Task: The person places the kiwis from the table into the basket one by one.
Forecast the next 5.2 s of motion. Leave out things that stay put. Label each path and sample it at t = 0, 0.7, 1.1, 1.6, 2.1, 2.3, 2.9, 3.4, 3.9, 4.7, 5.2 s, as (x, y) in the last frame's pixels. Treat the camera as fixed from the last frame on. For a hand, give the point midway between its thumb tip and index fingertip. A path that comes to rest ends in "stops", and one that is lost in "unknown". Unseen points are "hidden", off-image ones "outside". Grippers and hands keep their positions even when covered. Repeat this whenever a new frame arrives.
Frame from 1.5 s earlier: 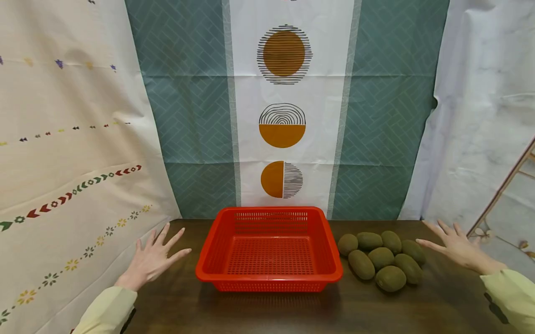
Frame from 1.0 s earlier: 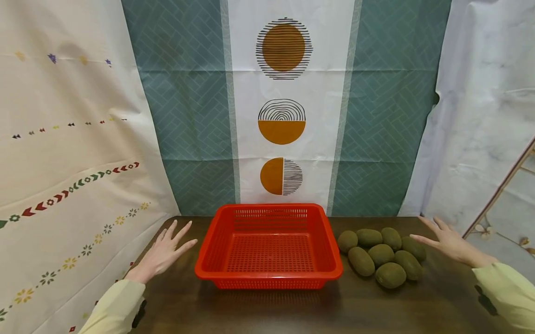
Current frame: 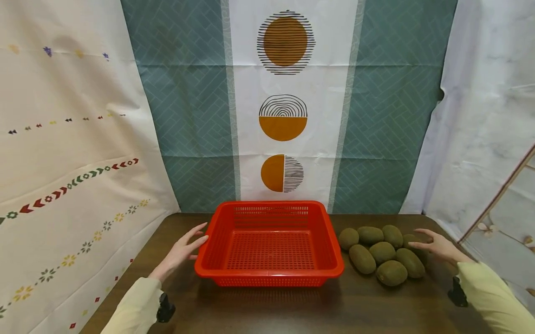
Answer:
brown-green kiwi: (415, 246) (415, 246) (415, 246) (414, 236) (393, 228) (382, 224) (346, 211) (313, 217) (283, 225) (246, 251) (239, 257)
right hand: (413, 238) (410, 241) (411, 241) (408, 232) (391, 222) (380, 219) (345, 207) (310, 212) (277, 222) (238, 249) (230, 255)

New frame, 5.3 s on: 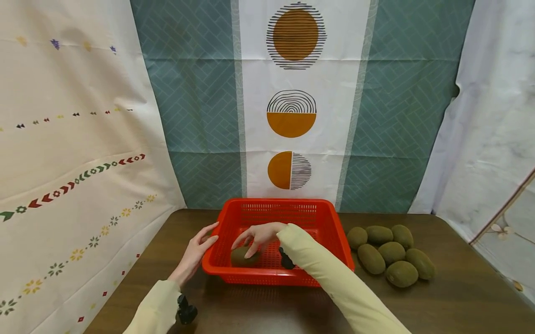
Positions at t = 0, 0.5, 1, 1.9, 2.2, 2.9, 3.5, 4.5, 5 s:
right hand: (236, 254) (236, 256) (237, 258) (262, 229) (283, 219) (353, 212) (401, 228) (419, 257) (419, 249)

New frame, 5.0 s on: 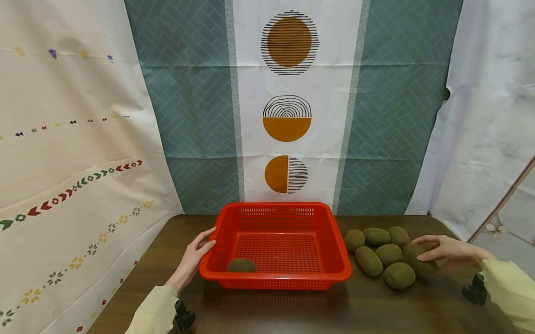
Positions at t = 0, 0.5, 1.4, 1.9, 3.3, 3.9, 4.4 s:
brown-green kiwi: (420, 260) (389, 234) (317, 225) (292, 243) (271, 269) stops
right hand: (415, 250) (385, 228) (312, 221) (284, 242) (264, 268) (270, 247) (294, 221)

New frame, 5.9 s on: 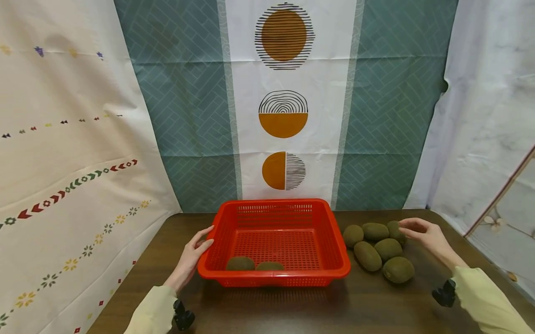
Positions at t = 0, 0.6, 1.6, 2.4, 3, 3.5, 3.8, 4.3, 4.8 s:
brown-green kiwi: (397, 232) (397, 232) (399, 232) (381, 215) (348, 206) (307, 209) (291, 215) (270, 225) (256, 239)
right hand: (400, 228) (404, 231) (401, 230) (385, 214) (350, 205) (309, 207) (292, 213) (269, 223) (253, 236)

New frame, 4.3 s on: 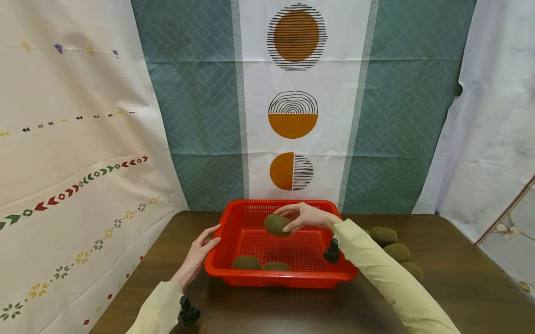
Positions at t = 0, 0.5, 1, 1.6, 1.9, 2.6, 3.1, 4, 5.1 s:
brown-green kiwi: (278, 225) (263, 239) (253, 245) stops
right hand: (277, 223) (260, 236) (250, 243) (246, 244) (247, 244) (252, 234) (266, 221) (325, 203) (399, 236)

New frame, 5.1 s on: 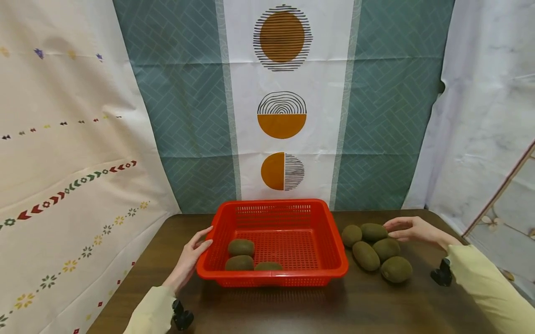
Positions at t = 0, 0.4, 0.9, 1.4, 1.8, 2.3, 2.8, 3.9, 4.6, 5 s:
brown-green kiwi: (386, 249) (386, 249) (386, 248) (386, 249) (389, 245) (378, 230) (360, 211) (284, 196) (254, 211) (250, 219)
right hand: (388, 231) (390, 241) (387, 244) (387, 245) (391, 239) (382, 225) (364, 207) (285, 193) (251, 209) (246, 216)

